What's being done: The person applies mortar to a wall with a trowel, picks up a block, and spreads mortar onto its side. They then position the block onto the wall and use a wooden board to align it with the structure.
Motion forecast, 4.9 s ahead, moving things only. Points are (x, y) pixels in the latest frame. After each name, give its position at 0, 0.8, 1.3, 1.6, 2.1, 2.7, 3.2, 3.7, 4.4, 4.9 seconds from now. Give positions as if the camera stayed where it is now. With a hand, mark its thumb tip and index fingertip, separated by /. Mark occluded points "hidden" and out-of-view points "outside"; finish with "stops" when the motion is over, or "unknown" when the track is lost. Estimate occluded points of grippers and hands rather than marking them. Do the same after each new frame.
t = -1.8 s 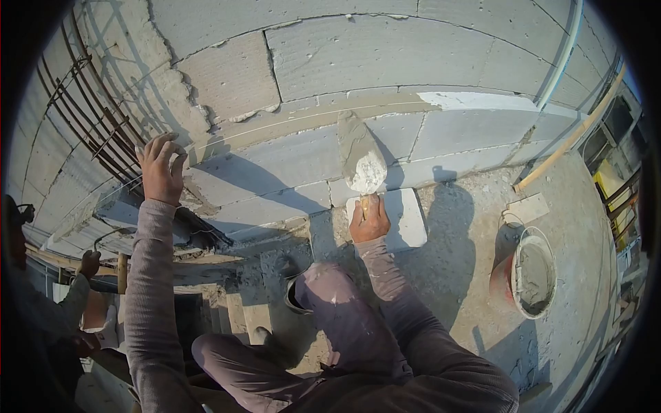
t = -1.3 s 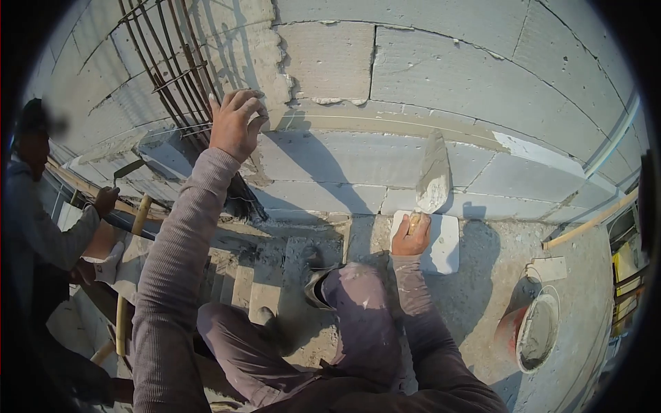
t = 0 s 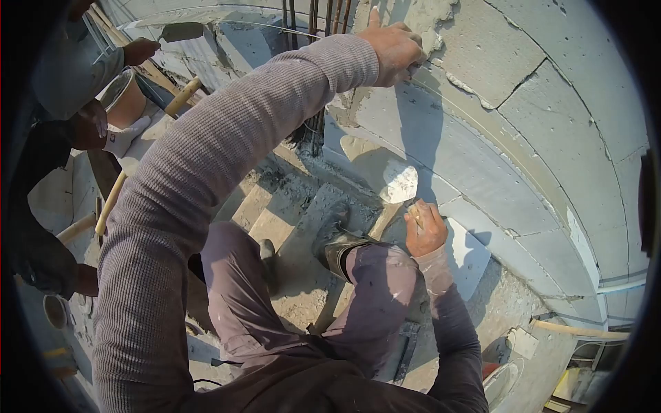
steel trowel with wooden handle: (390, 178) (479, 274) (508, 304) (507, 372) outside outside outside outside (507, 392) (486, 406)
left hand: (402, 69)/(408, 63) (304, 162)/(301, 173) (328, 179)/(324, 184) (314, 189)/(307, 191) (295, 207)/(295, 203) (350, 211)/(344, 199) (342, 194)/(336, 184) (334, 193)/(330, 184) (317, 200)/(314, 189) (317, 192)/(315, 179)
right hand: (412, 218)/(420, 203) (449, 318)/(454, 313) (477, 348)/(477, 355) (488, 338)/(486, 343) outside outside outside outside outside outside

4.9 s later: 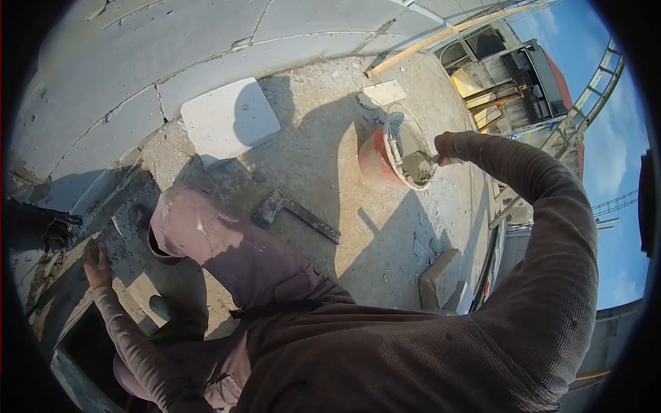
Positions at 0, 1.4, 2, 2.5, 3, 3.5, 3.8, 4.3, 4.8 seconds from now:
steel trowel with wooden handle: (419, 165) (419, 137) (425, 170) (416, 172) hidden hidden hidden hidden (420, 177)
left hand: (101, 245)/(92, 239) (116, 278)/(105, 272) (119, 277)/(109, 272) (98, 279)/(103, 257) (169, 371)/(156, 335) (183, 349)/(186, 337) outside/(154, 386) (170, 383)/(141, 388) outside
right hand: (445, 162)/(448, 158) (460, 146)/(460, 141) (465, 187)/(461, 179) (434, 186)/(432, 179) (191, 372)/(166, 359) (118, 345)/(110, 359) (182, 363)/(155, 346) (127, 290)/(111, 266) (234, 358)/(204, 324)

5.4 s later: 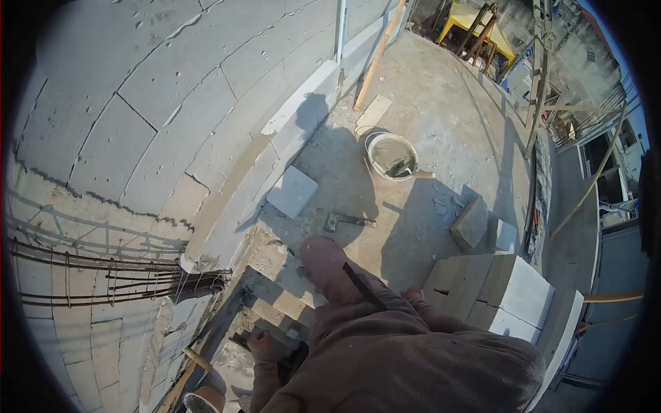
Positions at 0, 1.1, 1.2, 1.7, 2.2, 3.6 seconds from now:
long light-grey concrete block: (559, 344) (559, 344) (559, 344) (559, 344) (559, 344) (544, 321)
left hand: (266, 332)/(267, 331) (304, 176)/(303, 176) (302, 165)/(301, 170) (317, 106)/(318, 108) (391, 97)/(385, 105) (576, 263)/(564, 261)
right hand: (400, 293)/(406, 292) (469, 255)/(466, 260) (457, 272)/(454, 277) (438, 255)/(429, 268) (447, 320)/(437, 326) (545, 336)/(540, 339)

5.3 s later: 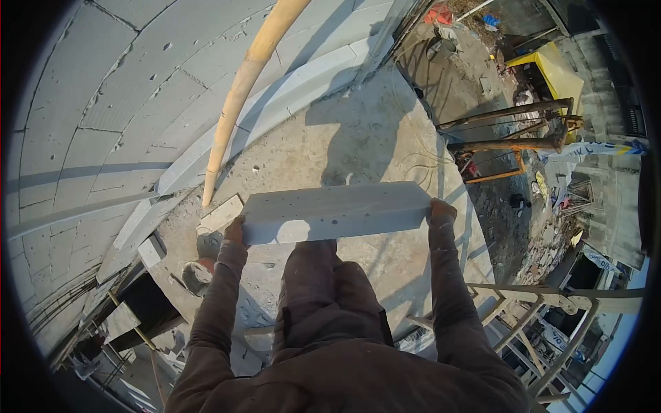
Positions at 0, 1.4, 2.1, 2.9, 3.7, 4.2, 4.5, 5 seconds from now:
long light-grey concrete block: (336, 213) (338, 140) stops
nail with guide string: hidden hidden hidden hidden (367, 45) (394, 62) (396, 57) (375, 13)
left hand: (240, 216)/(246, 218) (283, 176)/(285, 183) (357, 166)/(339, 167) (374, 186)/(352, 178) (371, 43)/(369, 43) (398, 63)/(395, 61) (402, 55)/(392, 51) (380, 8)/(373, 13)
right hand: (427, 202)/(429, 206) (366, 109)/(373, 110) (368, 57)/(376, 51) (376, 53)/(376, 52) (369, 30)/(368, 31) (391, 51)/(389, 54) (400, 19)/(398, 20) (408, 12)/(407, 16)

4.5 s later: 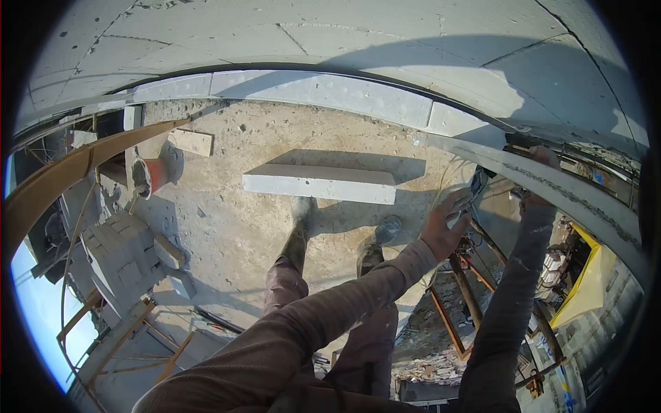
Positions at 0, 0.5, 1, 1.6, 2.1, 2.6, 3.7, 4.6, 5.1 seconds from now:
nail with guide string: (462, 206) (510, 132) (490, 144) (524, 149) hidden hidden hidden hidden hidden
left hand: (469, 217)/(469, 190) (532, 142)/(512, 121) (486, 165)/(484, 154) (548, 132)/(540, 127) (556, 175)/(548, 175) (541, 143)/(529, 122) (562, 134)/(527, 104) (237, 255)/(247, 250) (212, 315)/(211, 304)
right hand: (538, 153)/(535, 149) (559, 183)/(551, 187) (512, 201)/(503, 196) (523, 192)/(512, 195) (553, 208)/(553, 199) (527, 210)/(534, 202) (519, 195)/(540, 203) (396, 178)/(415, 162) (285, 302)/(297, 305)

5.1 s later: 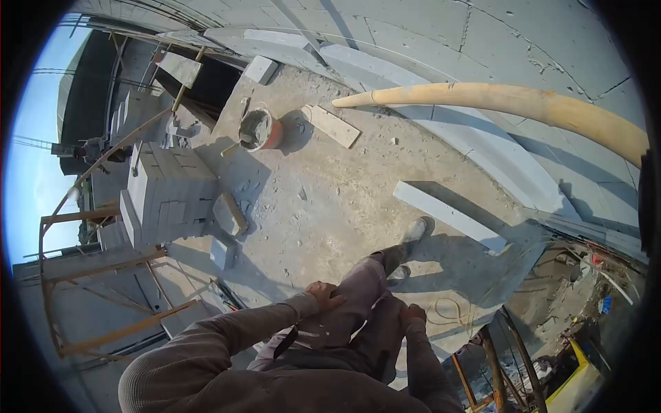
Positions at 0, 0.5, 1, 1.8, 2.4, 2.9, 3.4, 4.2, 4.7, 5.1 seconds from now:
steel trowel with wooden handle: (246, 138) (246, 138) (246, 138) (246, 138) (246, 138) (246, 138) (246, 138) (449, 298) (480, 285) (465, 281)
orange mortar bucket: (260, 130) (260, 130) (260, 130) (267, 141) (367, 235) (451, 281) (458, 286) stops
left hand: (344, 297)/(336, 287) (248, 192)/(252, 191) (272, 98)/(268, 107) (245, 128)/(247, 134) (360, 229)/(352, 234) (449, 283)/(445, 287) (495, 264)/(498, 257) (373, 264)/(386, 240) stops
right hand: (404, 306)/(409, 313) (366, 289)/(375, 302) (282, 276)/(301, 284) (273, 273)/(286, 286) (321, 310)/(345, 319) (355, 323)/(373, 331) (378, 319)/(385, 322) (432, 313)/(434, 316) (468, 294)/(466, 294) (447, 294)/(446, 292)

